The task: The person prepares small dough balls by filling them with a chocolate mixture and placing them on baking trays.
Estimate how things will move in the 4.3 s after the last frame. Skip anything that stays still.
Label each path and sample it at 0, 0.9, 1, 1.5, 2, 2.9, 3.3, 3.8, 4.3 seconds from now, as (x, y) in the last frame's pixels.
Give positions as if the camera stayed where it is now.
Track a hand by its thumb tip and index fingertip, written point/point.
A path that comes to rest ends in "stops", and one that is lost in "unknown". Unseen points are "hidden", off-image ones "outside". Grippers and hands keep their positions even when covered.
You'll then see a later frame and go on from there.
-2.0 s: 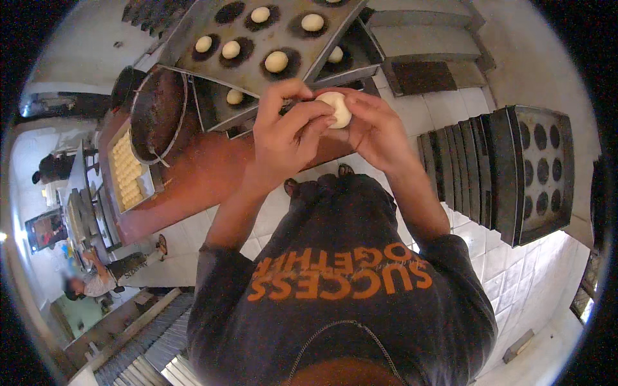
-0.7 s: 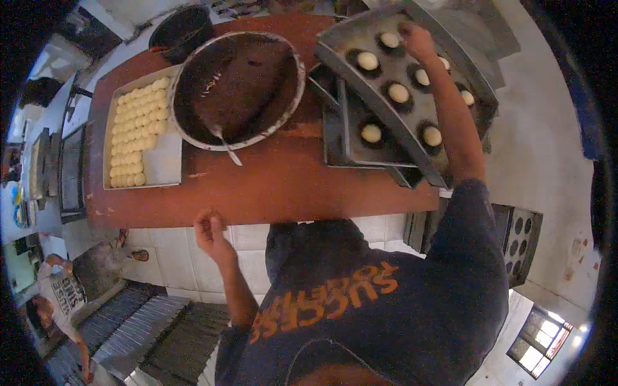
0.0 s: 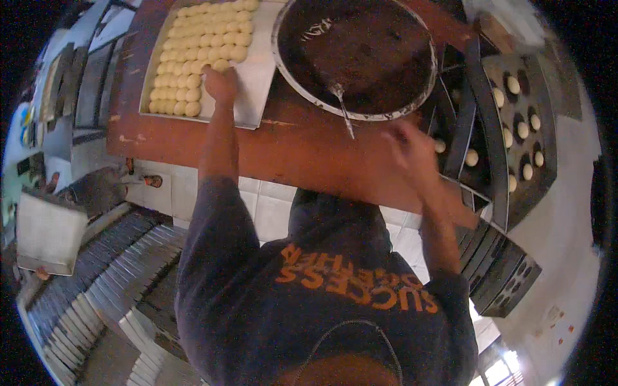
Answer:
pale dough ball: (209, 71) (287, 152) (307, 164) (312, 167) (299, 134) (309, 97) (436, 149) (493, 230) (497, 245)
metal spoon: (344, 110) (429, 58) (406, 77) (396, 69) (381, 100) (340, 95) (351, 111) stops
left hand: (227, 70)/(208, 69) (295, 159)/(291, 151) (307, 167)/(304, 161) (316, 173)/(311, 168) (292, 125)/(304, 122) (297, 100)/(303, 88) (411, 166)/(404, 120) (482, 209)/(477, 195) (492, 226)/(487, 213)
right hand: (390, 132)/(394, 123) (412, 90)/(409, 81) (411, 83)/(410, 78) (403, 79)/(399, 73) (392, 107)/(390, 105) (347, 103)/(345, 96) (417, 149)/(428, 137) (474, 221)/(485, 212) (481, 233)/(490, 232)

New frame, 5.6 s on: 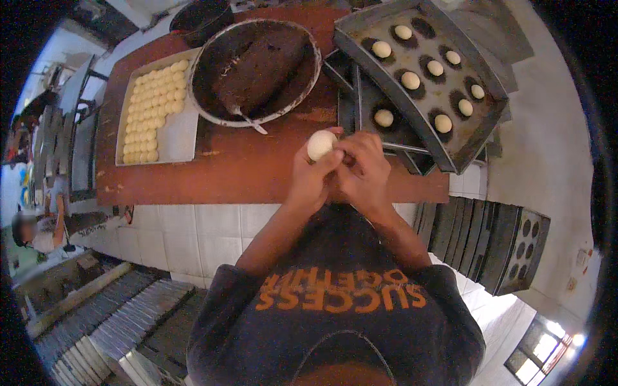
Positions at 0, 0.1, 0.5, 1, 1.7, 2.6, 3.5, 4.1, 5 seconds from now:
pale dough ball: (323, 146) (331, 138) (343, 138) (402, 150) (507, 186) (501, 181) (476, 154) (434, 18) (425, 25)
left hand: (339, 151)/(338, 131) (336, 146)/(337, 124) (343, 142)/(351, 134) (411, 158)/(410, 148) (505, 190)/(518, 179) (504, 198)/(515, 195) (483, 150)/(481, 126) (336, 185)/(327, 178) (172, 115)/(162, 119)
right hand: (339, 158)/(341, 147) (340, 155)/(342, 145) (352, 153)/(358, 139) (421, 168)/(431, 158) (529, 195)/(533, 188) (518, 183)/(512, 169) (497, 151)/(483, 140) (441, 22)/(444, 15) (292, 126)/(293, 118)

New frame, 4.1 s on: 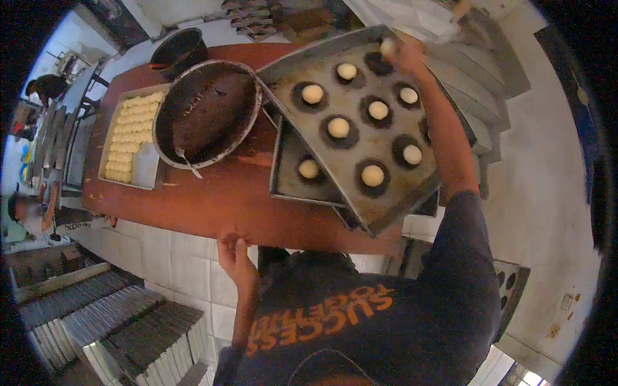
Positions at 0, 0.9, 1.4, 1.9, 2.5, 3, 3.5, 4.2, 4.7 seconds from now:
pale dough ball: (389, 47) (377, 57) stops
pale dough ball: hidden (122, 151) (117, 194) (177, 218) (132, 184) (124, 145) (125, 169) (243, 241) (417, 305)
metal spoon: (189, 164) (189, 164) (190, 158) (194, 153) (200, 146) (186, 151) (190, 169) stops
left hand: (239, 238)/(233, 231) (146, 146)/(138, 148) (150, 203)/(152, 199) (205, 227)/(205, 223) (162, 183)/(170, 180) (144, 143)/(152, 136) (155, 176)/(158, 150) (265, 206)/(258, 179) (403, 270)/(402, 251)
right hand: (395, 51)/(400, 42) (208, 180)/(211, 172) (199, 165)/(204, 161) (253, 119)/(256, 117) (213, 150)/(214, 148) (200, 160)/(195, 150) (163, 152)/(165, 147) (262, 224)/(270, 213) (394, 280)/(409, 282)

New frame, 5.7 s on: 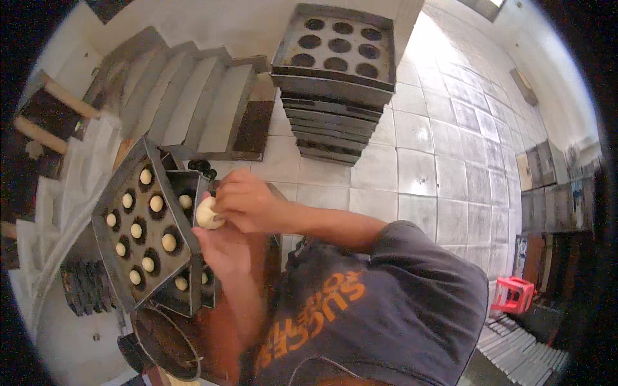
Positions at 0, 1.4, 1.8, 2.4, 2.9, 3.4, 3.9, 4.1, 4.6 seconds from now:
pale dough ball: (209, 213) (191, 307) (216, 266) (257, 212) (253, 187) (219, 197) (153, 330) (161, 330) outside
square metal baking tray with nine dark circles: (338, 46) (338, 46) (338, 46) (335, 54) (337, 29) (250, 1) (121, 227) (123, 232) (111, 241)
left hand: (203, 224)/(208, 200) (198, 309)/(192, 297) (221, 265)/(222, 255) (263, 210)/(260, 207) (261, 185)/(260, 184) (223, 195)/(217, 191) (155, 334)/(149, 321) (163, 337)/(156, 322) outside
right hand: (225, 220)/(218, 211) (206, 306)/(193, 304) (233, 265)/(222, 259) (389, 57)/(387, 52) (395, 39)/(399, 28) outside (128, 135)/(116, 131) (125, 144)/(119, 141) (71, 333)/(66, 328)

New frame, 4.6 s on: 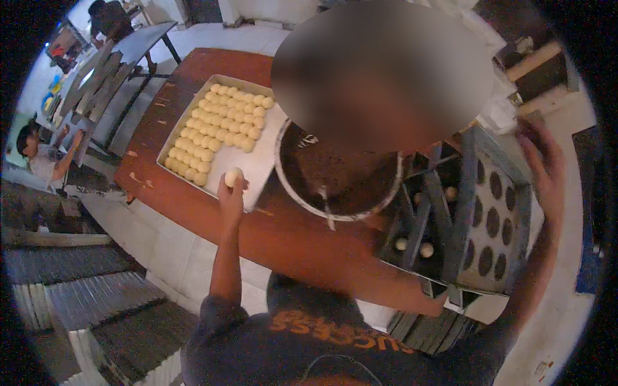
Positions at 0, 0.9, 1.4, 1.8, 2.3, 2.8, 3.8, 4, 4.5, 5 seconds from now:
pale dough ball: (234, 178) (234, 183) (228, 179) (406, 209) (462, 246) (462, 247) (464, 247) (458, 243) (460, 248) (287, 213)
red-handled pastry brush: hidden (311, 71) (426, 112) (535, 195) (475, 147) (487, 171) (505, 269) (467, 258) (465, 254) (502, 158)
left hand: (240, 182)/(237, 178) (239, 184)/(234, 181) (230, 180)/(224, 176) (409, 216)/(413, 196) (465, 253)/(465, 238) (464, 253)/(466, 242) (463, 249)/(465, 236) (462, 247)/(464, 239) (463, 253)/(467, 242) (297, 219)/(294, 206)
right hand: (525, 142)/(522, 121) (314, 75)/(315, 71) (442, 6)/(446, 9) (535, 190)/(535, 192) (474, 157)/(475, 152) (485, 177)/(485, 176) (497, 261)/(497, 261) (471, 267)/(473, 261) (474, 260)/(475, 256) (497, 157)/(496, 150)

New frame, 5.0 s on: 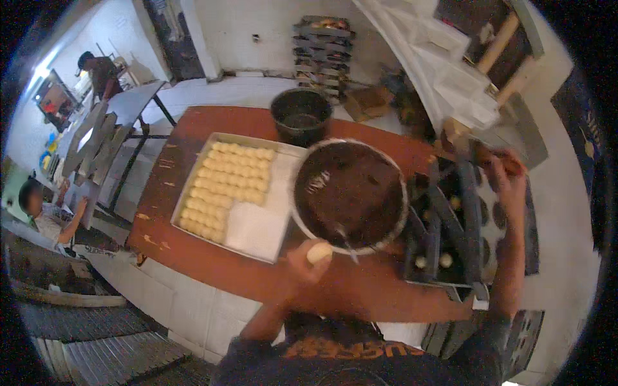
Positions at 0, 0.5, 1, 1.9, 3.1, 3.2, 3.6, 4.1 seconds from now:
pale dough ball: (319, 253) (213, 261) (216, 234) (443, 322) (455, 326) (454, 323) (451, 313) (488, 250)
red-handled pastry brush: (496, 159) (301, 106) (282, 120) stops
left hand: (329, 257)/(324, 246) (220, 259)/(215, 255) (223, 236)/(219, 224) (432, 329)/(449, 322) (450, 329)/(462, 322) (451, 324)/(464, 308) (409, 306)/(415, 281) (359, 315)/(361, 302)
right hand: (492, 159)/(490, 154) (299, 112)/(302, 108) (300, 105)/(301, 97) (456, 307)/(448, 304) (469, 316)/(461, 307) (468, 314)/(460, 306) (464, 312)/(455, 301) (500, 246)/(503, 231)

